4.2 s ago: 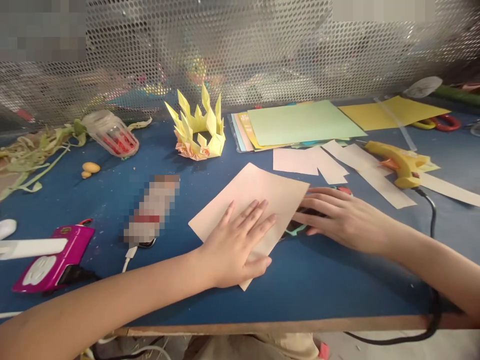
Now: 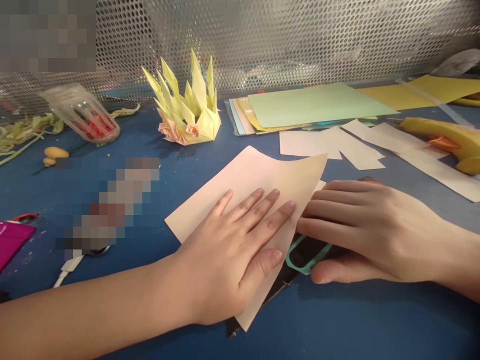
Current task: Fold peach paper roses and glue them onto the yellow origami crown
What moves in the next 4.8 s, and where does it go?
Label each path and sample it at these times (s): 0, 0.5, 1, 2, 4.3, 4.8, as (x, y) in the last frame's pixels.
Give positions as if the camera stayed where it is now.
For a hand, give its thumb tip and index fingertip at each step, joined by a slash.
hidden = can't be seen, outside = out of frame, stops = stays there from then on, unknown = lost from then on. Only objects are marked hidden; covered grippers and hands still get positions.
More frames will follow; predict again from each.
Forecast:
black and teal utility knife: (313, 248) (322, 249) (330, 251) (357, 143) (378, 148) (378, 148)
large peach paper sheet: (246, 225) (245, 226) (246, 226) (231, 195) stops
smaller folded peach paper: hidden hidden hidden (247, 219) (285, 221) (281, 219)
left hand: (281, 251)/(293, 206) (283, 250)/(292, 205) (288, 260)/(287, 204) (276, 235)/(265, 195) (314, 318)/(319, 271) (289, 272)/(302, 250)

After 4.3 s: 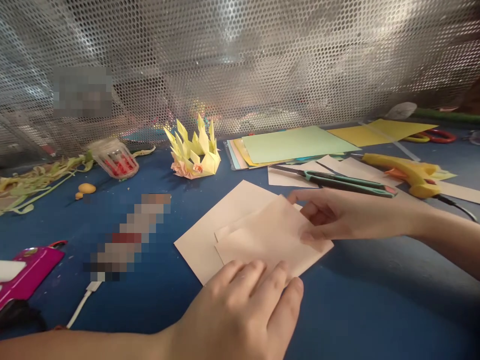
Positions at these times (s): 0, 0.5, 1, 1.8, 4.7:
smaller folded peach paper: (270, 240) (269, 240) (269, 248) stops
left hand: (288, 311)/(297, 280) (273, 281)/(287, 266) (278, 310)/(307, 275) (268, 287)/(285, 245) (269, 283)/(281, 242)
right hand: (299, 236)/(283, 223) (290, 220)/(273, 227) (303, 240)/(288, 239) (305, 239)/(284, 229) unknown

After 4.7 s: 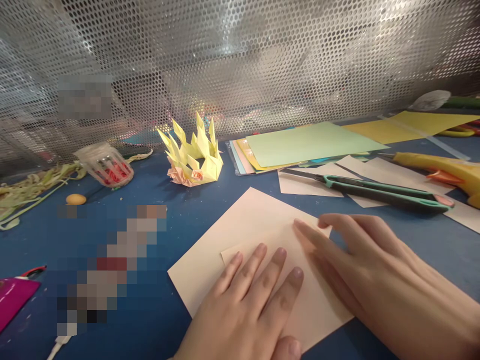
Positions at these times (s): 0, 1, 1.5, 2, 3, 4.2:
left hand: (290, 335)/(302, 274) (301, 348)/(302, 274) (303, 352)/(331, 303) (298, 354)/(330, 317) (303, 356)/(340, 312) outside

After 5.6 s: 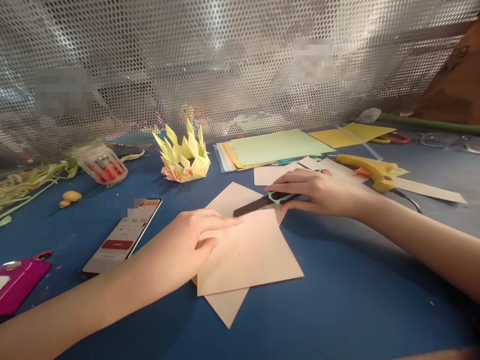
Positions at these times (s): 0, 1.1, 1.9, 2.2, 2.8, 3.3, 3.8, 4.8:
black and teal utility knife: (281, 197) (279, 213) (282, 216) (284, 221) (289, 222) (291, 223) (294, 221) (277, 212)
smaller folded peach paper: (247, 250) (233, 263) (226, 264) (225, 262) (225, 263) (226, 262) (226, 261) (226, 258)
left hand: (210, 232)/(241, 222) (253, 268)/(248, 223) (249, 257)/(254, 227) (250, 263)/(256, 229) stops
right hand: (280, 206)/(263, 195) (277, 226)/(258, 218) (277, 227)/(263, 224) (280, 230)/(267, 227) (286, 227)/(274, 230) (288, 227)/(275, 231) (293, 228)/(278, 233) (274, 226)/(258, 215)

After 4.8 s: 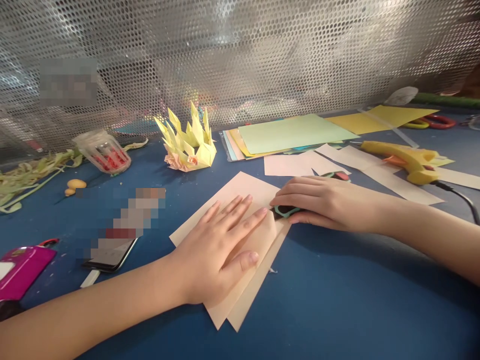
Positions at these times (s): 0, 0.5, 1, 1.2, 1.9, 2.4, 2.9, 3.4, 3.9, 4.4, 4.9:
black and teal utility knife: (294, 205) (302, 202) (297, 204) (301, 206) (296, 215) (294, 217) (295, 218) (298, 217) (299, 217) (297, 220) (295, 222)
left hand: (257, 251)/(266, 210) (240, 258)/(282, 220) (242, 256)/(282, 228) (247, 258)/(281, 227) (270, 265)/(263, 207) (271, 254)/(268, 217) (258, 250)/(274, 219) unknown
right hand: (289, 221)/(270, 208) (292, 227)/(273, 210) (292, 220)/(271, 206) (296, 224)/(275, 212) (291, 240)/(277, 212) (287, 240)/(277, 216) (282, 240)/(283, 219) (287, 239)/(282, 217) (289, 240)/(284, 218) (286, 245)/(283, 223) (285, 245)/(283, 221)

